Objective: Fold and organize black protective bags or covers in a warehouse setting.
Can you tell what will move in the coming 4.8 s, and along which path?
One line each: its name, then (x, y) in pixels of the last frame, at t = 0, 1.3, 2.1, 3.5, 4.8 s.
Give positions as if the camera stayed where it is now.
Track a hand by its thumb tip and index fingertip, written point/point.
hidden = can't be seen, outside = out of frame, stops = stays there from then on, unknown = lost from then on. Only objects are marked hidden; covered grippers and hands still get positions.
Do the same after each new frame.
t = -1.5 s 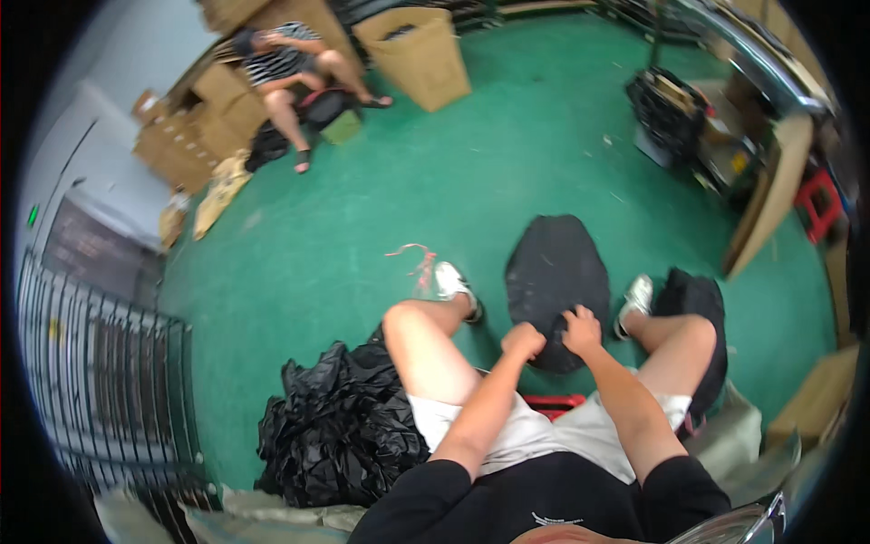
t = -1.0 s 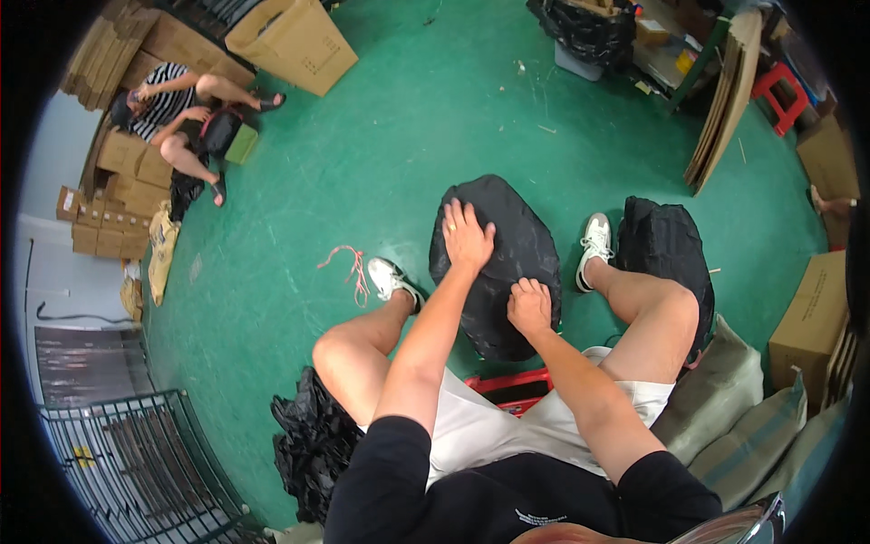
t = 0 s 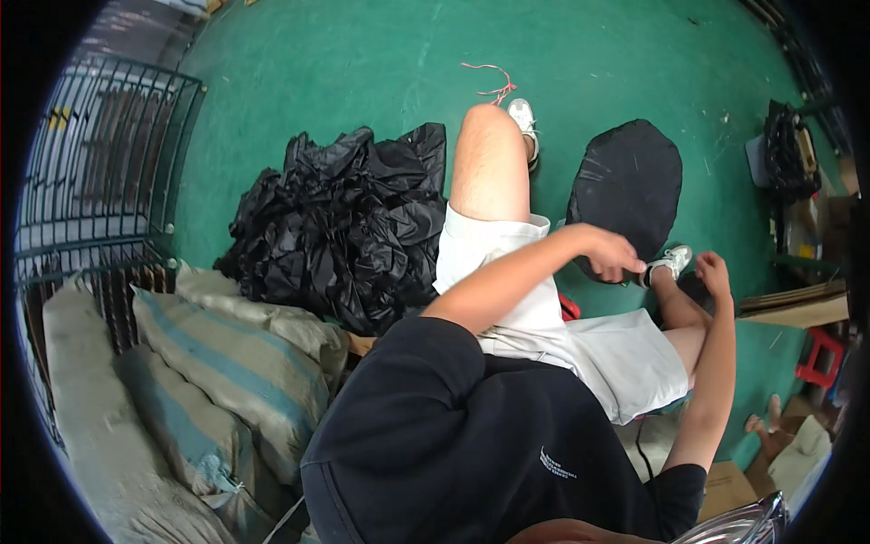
black fabric cover: hidden (337, 178) (672, 185) (707, 163) (705, 145)
left hand: (627, 269)/(622, 262) (303, 177)/(318, 166) (675, 128)/(685, 149) (685, 107)/(689, 120) (675, 83)/(680, 87)
right hand: (693, 256)/(693, 260) (707, 303)/(716, 305) (678, 168)/(681, 152) (720, 170)/(714, 175) (733, 180)/(726, 172)

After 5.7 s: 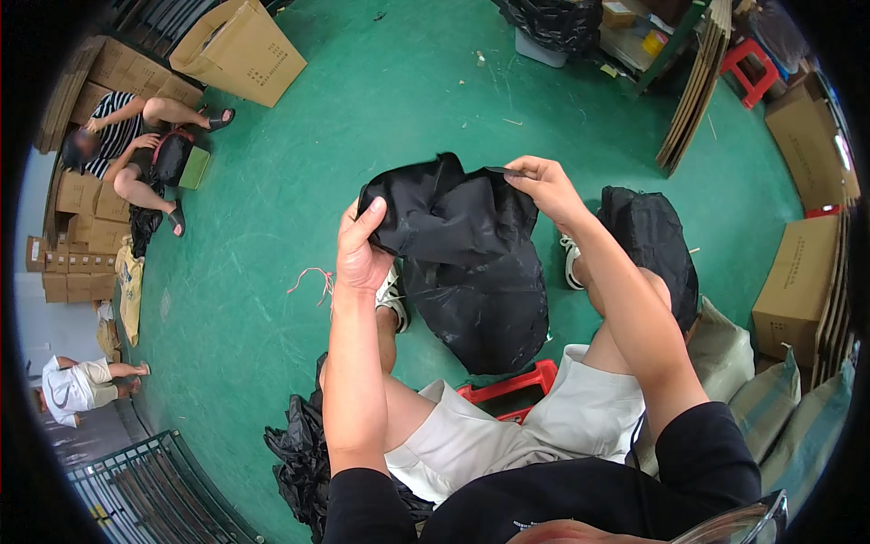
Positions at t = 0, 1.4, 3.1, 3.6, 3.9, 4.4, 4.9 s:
black fabric cover: (446, 212) (527, 220) (482, 172) (464, 195) (467, 205) (452, 227) (447, 204)
left hand: (374, 201)/(391, 184) (496, 281)/(522, 226) (402, 203)/(399, 160) (384, 192)/(366, 162) (378, 189)/(363, 161) (363, 193)/(351, 175) (379, 189)/(358, 167)
right hand: (506, 180)/(501, 173) (604, 169)/(584, 175) (585, 135)/(562, 131) (540, 155)/(523, 146) (536, 150)/(518, 149) (509, 165)/(498, 176) (507, 180)/(500, 175)

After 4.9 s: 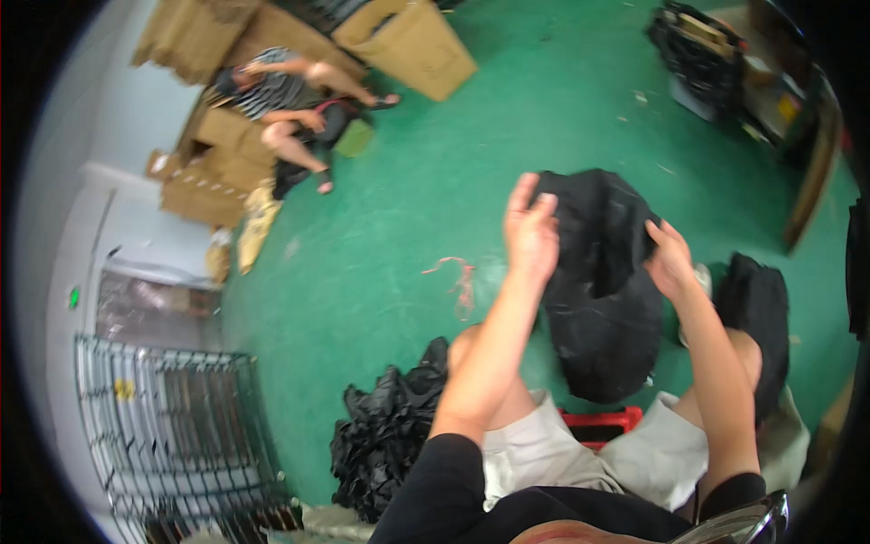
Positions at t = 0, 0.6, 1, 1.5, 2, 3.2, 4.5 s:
black fabric cover: (598, 228) (601, 220) (617, 251) (616, 204) (572, 257) (600, 298) (590, 296)
left hand: (547, 199)/(531, 176) (531, 199)/(494, 170) (573, 214)/(539, 185) (557, 184)/(554, 167) (522, 259)/(529, 258) (576, 336)/(561, 342) (561, 329)/(558, 329)
right hand: (650, 220)/(644, 215) (691, 187)/(672, 193) (675, 194)/(661, 205) (665, 160)/(657, 160) (617, 249)/(622, 250) (645, 333)/(651, 335) (630, 327)/(636, 328)

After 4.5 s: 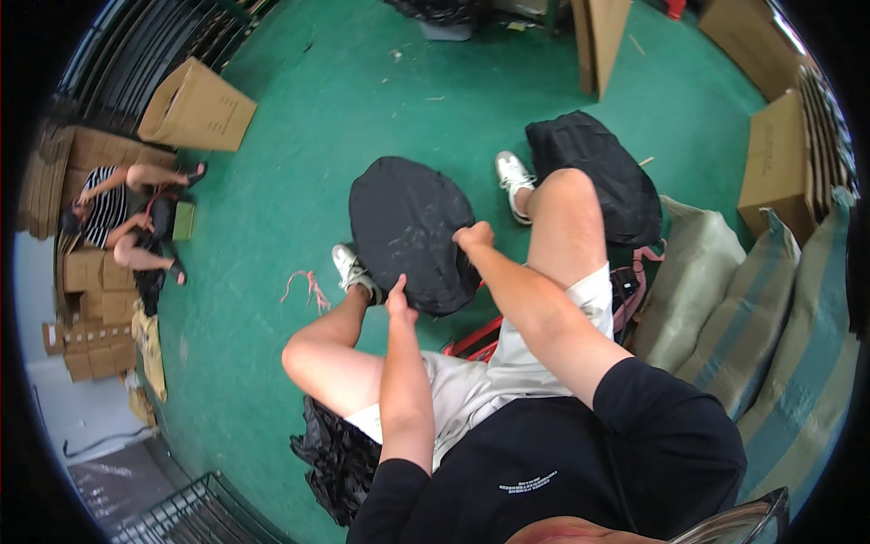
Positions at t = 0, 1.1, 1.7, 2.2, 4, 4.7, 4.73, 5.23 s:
stack of black fabric covers: (415, 241) (415, 241) (399, 234) (405, 223) (382, 212) (558, 258) (564, 255) (578, 233)
left hand: (405, 274)/(407, 277) (406, 267)/(403, 279) (420, 273)/(458, 286) (402, 256)/(427, 252) (172, 310)/(195, 238) (340, 301)/(363, 254) (341, 300)/(364, 254) (339, 291)/(369, 260)
right hand: (461, 235)/(471, 234) (461, 238)/(478, 234) (455, 233)/(461, 236) (436, 235)/(447, 232) (440, 150)/(390, 149) (643, 220)/(606, 202) (644, 223)/(609, 205) (653, 245)/(613, 231)

